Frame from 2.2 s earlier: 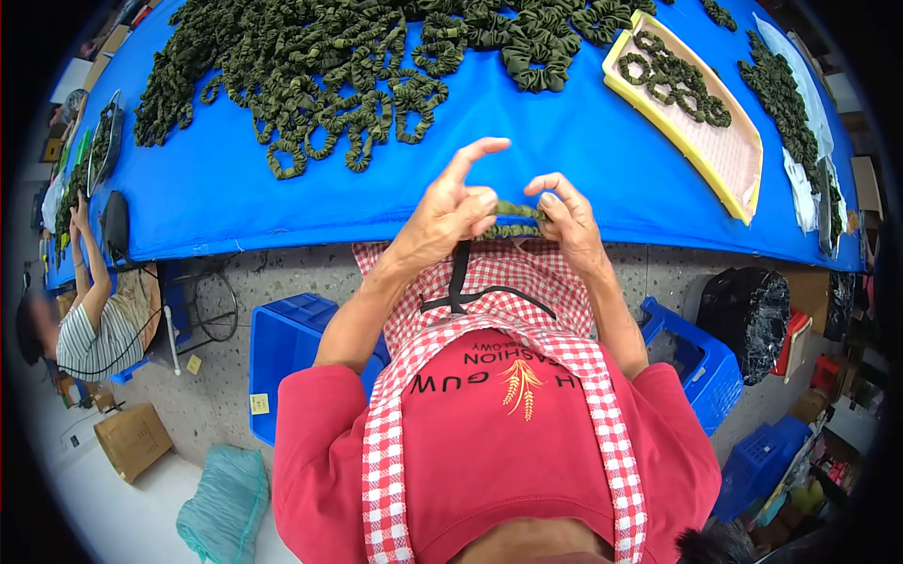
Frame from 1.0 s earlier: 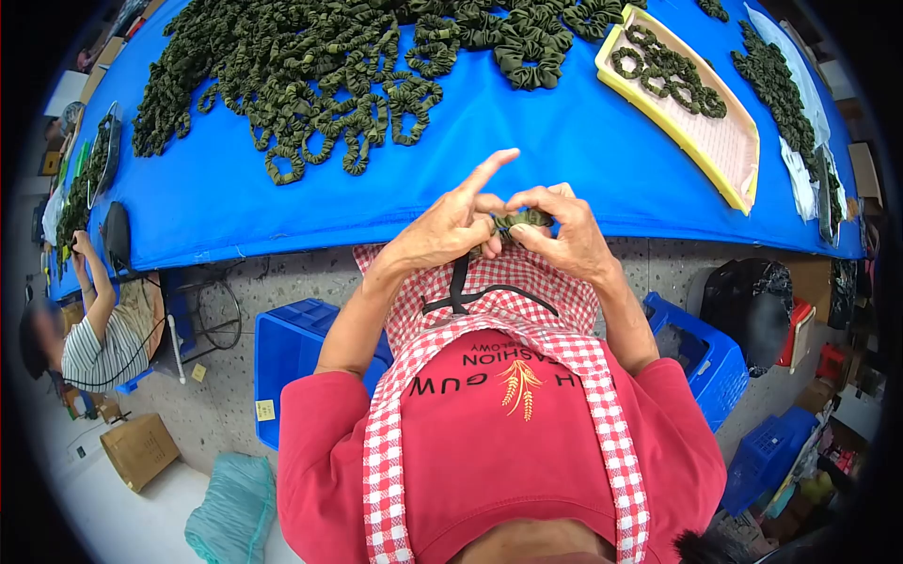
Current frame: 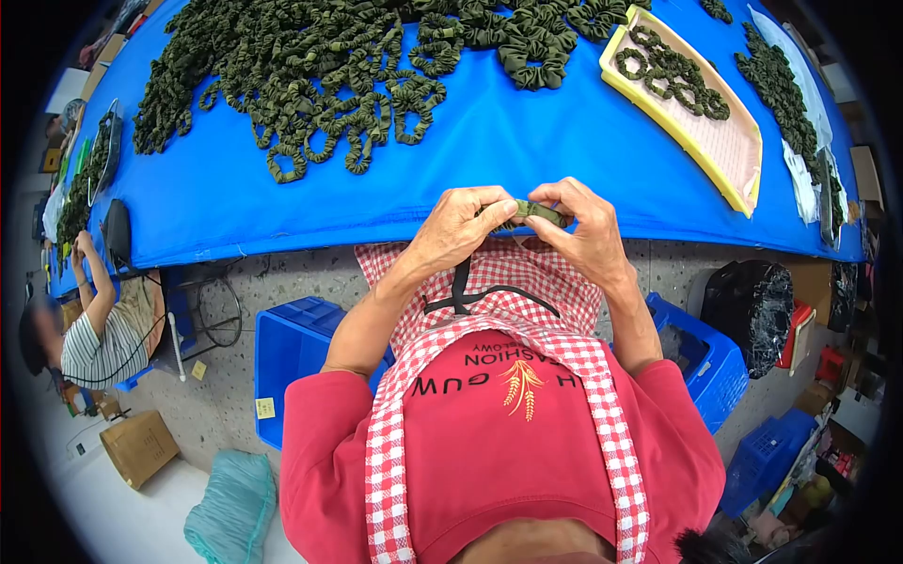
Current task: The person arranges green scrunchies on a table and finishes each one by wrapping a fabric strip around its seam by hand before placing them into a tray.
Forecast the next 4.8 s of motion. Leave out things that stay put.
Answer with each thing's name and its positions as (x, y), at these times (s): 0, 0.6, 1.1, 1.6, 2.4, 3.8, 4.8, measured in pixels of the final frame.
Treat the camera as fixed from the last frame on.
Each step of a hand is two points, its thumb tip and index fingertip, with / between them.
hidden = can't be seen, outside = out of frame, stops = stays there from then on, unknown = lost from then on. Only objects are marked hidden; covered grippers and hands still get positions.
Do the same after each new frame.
green fabric scrunchie: (533, 213) (512, 214) (503, 220) (503, 226) (501, 231) (490, 251) (491, 211)
left hand: (514, 207)/(516, 223) (517, 210)/(521, 217) (509, 209)/(516, 201) (509, 205)/(518, 200) (505, 205)/(513, 197) (509, 215)/(506, 210) (502, 200)/(500, 192)
right hand: (534, 220)/(533, 203) (538, 215)/(532, 203) (532, 215)/(529, 197) (531, 210)/(531, 185) (527, 208)/(526, 194) (536, 193)/(542, 181) (572, 179)/(570, 183)

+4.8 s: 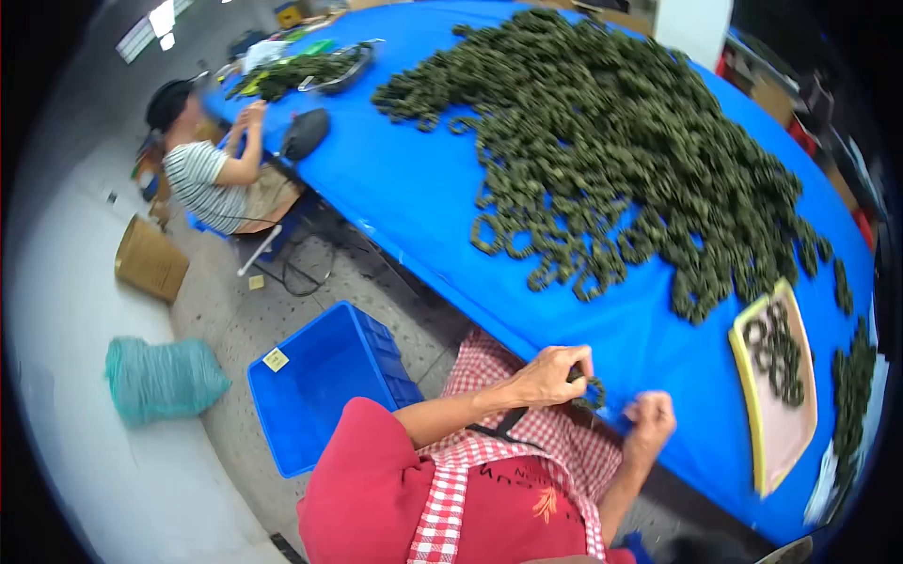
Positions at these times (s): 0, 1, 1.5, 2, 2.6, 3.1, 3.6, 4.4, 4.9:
green fabric scrunchie: (587, 389) (644, 424) (560, 384) (365, 194) (343, 201) stops
green fabric scrunchie: (488, 234) (488, 234) (488, 234) (488, 234) (461, 236) (546, 377) (544, 387) (534, 433) (576, 442)
left hand: (580, 383)/(583, 376) (565, 388)/(573, 379) (568, 366)/(577, 357) (352, 197)/(354, 187) (461, 250)/(466, 240) (543, 355)/(553, 347) (545, 384)/(567, 342) (545, 430)/(588, 374) (540, 453)/(605, 385)
right hand: (640, 401)/(636, 403) (589, 389)/(591, 383) (617, 386)/(617, 382) (617, 394)/(615, 390) (603, 394)/(602, 390) (561, 391)/(584, 359) (570, 388)/(589, 361) (588, 404)/(584, 394) (609, 399)/(600, 379)

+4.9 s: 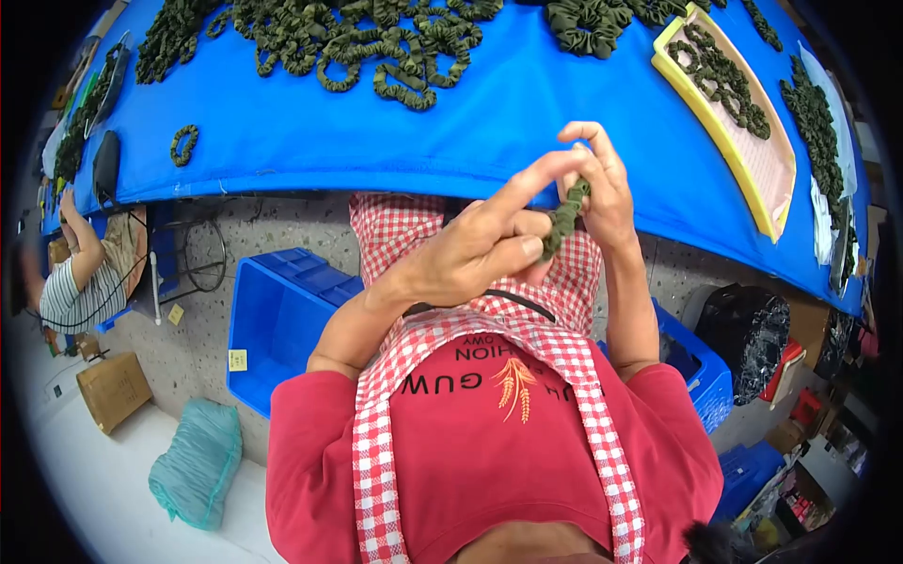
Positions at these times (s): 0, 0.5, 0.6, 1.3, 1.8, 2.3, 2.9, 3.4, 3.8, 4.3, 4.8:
green fabric scrunchie: (563, 220) (540, 204) (527, 185) (546, 198) (506, 239) (516, 226) (507, 206) (524, 220) (521, 219) (524, 218) (502, 209)
left hand: (533, 247)/(561, 150) (523, 214)/(532, 123) (499, 162)/(504, 106) (521, 185)/(531, 212) (517, 195)/(521, 235) (515, 211)/(513, 239) (485, 175)/(506, 191) (509, 191)/(510, 220) (467, 193)/(468, 220) (507, 203)/(504, 224) (477, 172)/(489, 197)
right hand: (571, 166)/(552, 149) (556, 141)/(540, 114) (555, 136)/(544, 112) (528, 196)/(528, 181) (529, 184)/(522, 152) (544, 153)/(550, 101) (541, 182)/(531, 138) (535, 199)/(522, 159) (574, 188)/(558, 161) (558, 191)/(535, 171) (552, 188)/(534, 160)

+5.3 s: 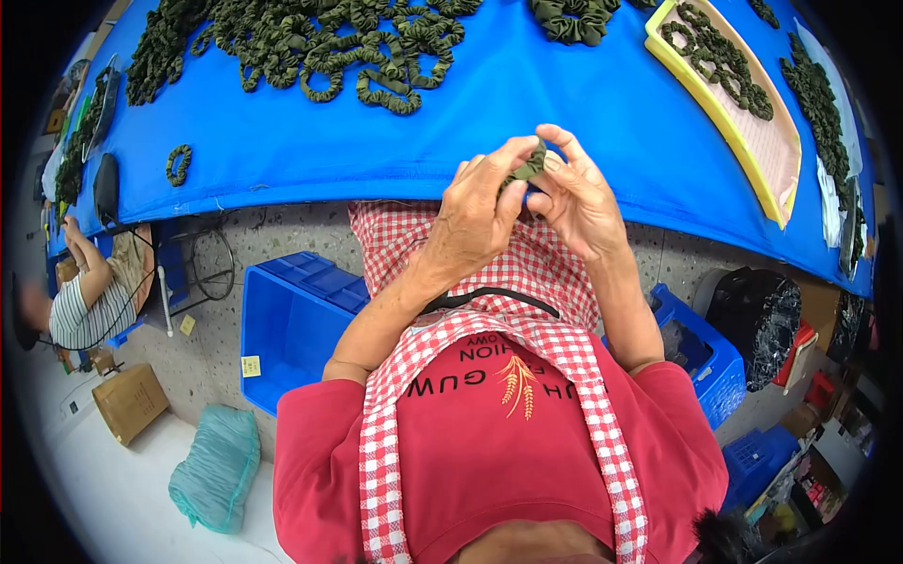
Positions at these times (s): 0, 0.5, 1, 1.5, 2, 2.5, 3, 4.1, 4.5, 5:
green fabric scrunchie: (523, 172) (532, 210) (539, 210) (542, 223) (551, 222) (551, 226) (541, 235) (538, 224) (539, 225) (524, 224)
left hand: (520, 179)/(531, 141) (515, 189)/(528, 153) (516, 198)/(526, 156) (531, 211)/(549, 164) (526, 215)/(542, 161) (533, 221)/(549, 174) (524, 223)/(545, 173) (503, 205)/(527, 185) (500, 208)/(527, 203) (512, 228)/(520, 201)
right hand: (561, 158)/(547, 127) (543, 177)/(535, 143) (526, 210)/(532, 193) (552, 204)/(529, 194) (532, 232)/(535, 211) (529, 240)/(525, 214) (570, 223)/(547, 194) (534, 237)/(535, 208) (535, 231)/(536, 207) (533, 228)/(534, 207)

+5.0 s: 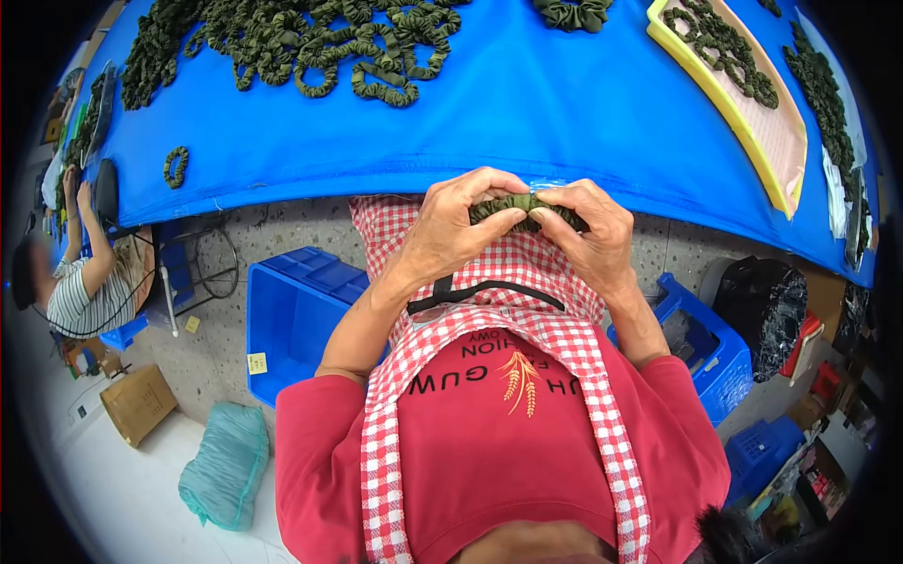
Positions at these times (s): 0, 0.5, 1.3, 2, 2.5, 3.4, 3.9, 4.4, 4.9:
green fabric scrunchie: (528, 211) (531, 209) (534, 208) (529, 206) (527, 174) (537, 181) (721, 41) (720, 28) (720, 28)
green fabric scrunchie: hidden hidden hidden hidden outside outside outside outside (507, 101)
left hand: (516, 216)/(523, 189) (529, 215)/(530, 189) (511, 200)/(516, 173) (504, 195)/(507, 172) (499, 164)/(505, 142) (520, 164)/(515, 182) (509, 118)/(509, 120) (497, 118)/(500, 108) (494, 99)/(489, 68)
right hand: (537, 216)/(537, 195) (547, 207)/(544, 194) (519, 212)/(531, 201) (526, 209)/(521, 187) (542, 188)/(545, 163) (532, 172)/(527, 164) (742, 48)/(747, 40) (509, 6)/outside (547, 118)/(528, 101)

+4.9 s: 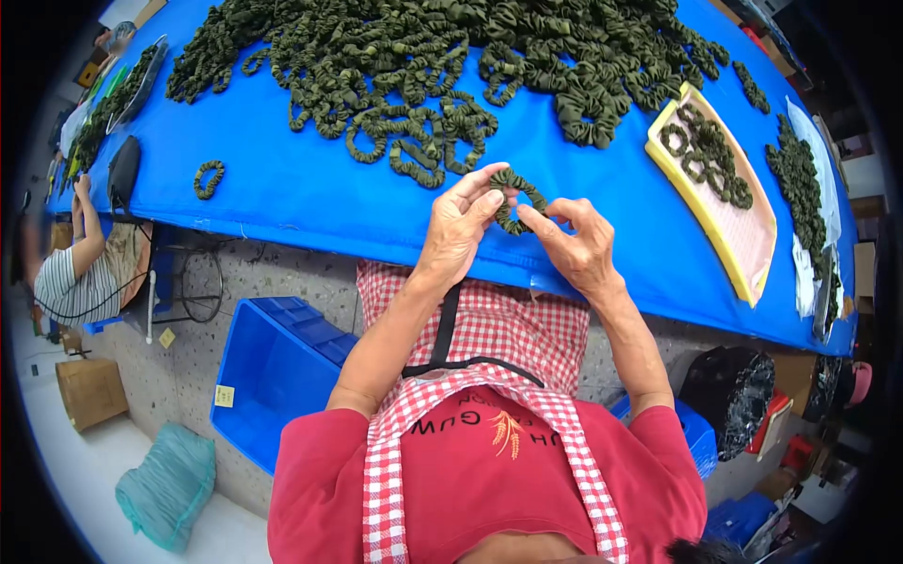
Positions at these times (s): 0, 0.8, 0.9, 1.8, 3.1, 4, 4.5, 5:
green fabric scrunchie: (516, 202) (524, 278) (519, 278) (540, 282) (545, 281) (542, 281) (539, 280) (522, 276)
left hand: (501, 196)/(500, 165) (514, 252)/(529, 219) (517, 253)/(529, 216) (510, 268)/(530, 215) (528, 283)/(549, 223) (517, 273)/(538, 217) (511, 274)/(531, 206) (512, 273)/(528, 211)
right hand: (543, 219)/(530, 202) (540, 249)/(523, 206) (527, 250)/(521, 205) (549, 268)/(538, 261) (543, 275)/(528, 257) (528, 288)/(525, 267) (525, 282)/(524, 265) (528, 272)/(526, 254)

